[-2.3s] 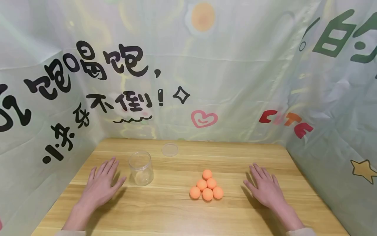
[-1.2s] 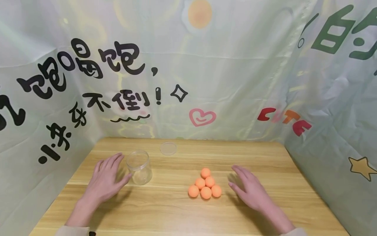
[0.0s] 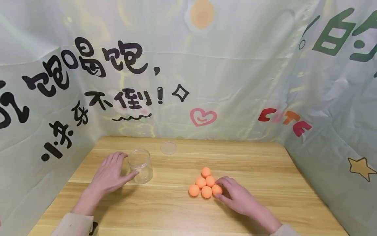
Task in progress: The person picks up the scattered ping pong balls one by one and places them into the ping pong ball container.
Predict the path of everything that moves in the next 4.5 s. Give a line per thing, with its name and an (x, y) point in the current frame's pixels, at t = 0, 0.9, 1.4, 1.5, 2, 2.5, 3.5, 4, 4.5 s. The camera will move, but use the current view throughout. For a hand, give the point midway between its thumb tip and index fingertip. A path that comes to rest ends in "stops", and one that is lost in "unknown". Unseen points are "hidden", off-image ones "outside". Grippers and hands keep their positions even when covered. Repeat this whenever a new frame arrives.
orange ping pong ball: (217, 190) (216, 190) (216, 190) (216, 190) (216, 190) (217, 189) (210, 178) (201, 172) (194, 167)
right hand: (218, 190) (218, 192) (218, 192) (218, 191) (219, 191) (219, 190) (212, 179) (203, 173) (195, 169)

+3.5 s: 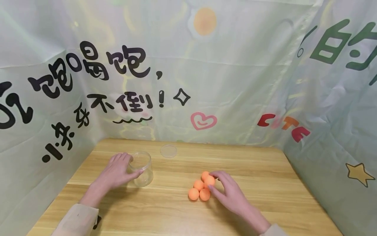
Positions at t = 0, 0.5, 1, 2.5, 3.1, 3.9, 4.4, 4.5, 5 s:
orange ping pong ball: (210, 182) (201, 175) (193, 170) (168, 163) (157, 160) (145, 154) (139, 156) (139, 156) (142, 169)
right hand: (212, 182) (203, 177) (196, 172) (171, 165) (161, 162) (149, 157) (143, 158) stops

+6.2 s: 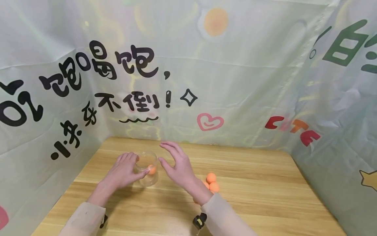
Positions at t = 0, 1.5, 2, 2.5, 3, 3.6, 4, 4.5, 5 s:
orange ping pong ball: (211, 178) (211, 178) (211, 178) (211, 178) (211, 178) (211, 178) (212, 177) (212, 175) (212, 169)
right hand: (162, 152) (205, 154) (213, 158) (216, 164) (214, 169) (213, 175) (213, 176) (213, 174) (213, 168)

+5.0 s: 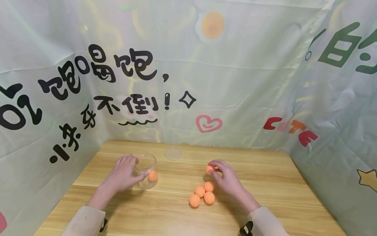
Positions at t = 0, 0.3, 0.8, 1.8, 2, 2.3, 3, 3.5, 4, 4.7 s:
orange ping pong ball: (211, 170) (208, 166) (202, 161) (191, 155) (188, 154) (185, 152) (174, 152) (168, 153) (163, 155) (154, 157)
right hand: (212, 169) (210, 166) (204, 163) (192, 156) (190, 155) (186, 154) (175, 153) (169, 154) (164, 156) (155, 158)

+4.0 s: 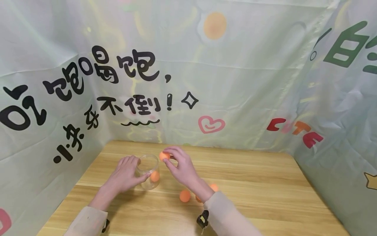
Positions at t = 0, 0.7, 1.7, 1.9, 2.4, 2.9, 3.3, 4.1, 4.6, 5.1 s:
orange ping pong ball: (165, 156) (156, 158) (147, 175) (145, 178) stops
right hand: (166, 157) (157, 158) (151, 165) (152, 165) (158, 164) (167, 165) (176, 170) (181, 189) (182, 194) (183, 198)

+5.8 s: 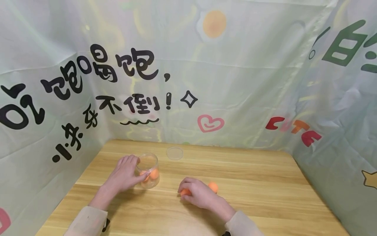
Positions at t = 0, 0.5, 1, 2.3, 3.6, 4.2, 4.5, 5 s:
orange ping pong ball: (186, 193) (184, 191) (183, 188) (181, 175) (171, 167) (163, 164) (159, 163) (153, 162)
right hand: (183, 197) (182, 194) (181, 190) (179, 176) (169, 167) (161, 165) (156, 164) (150, 162)

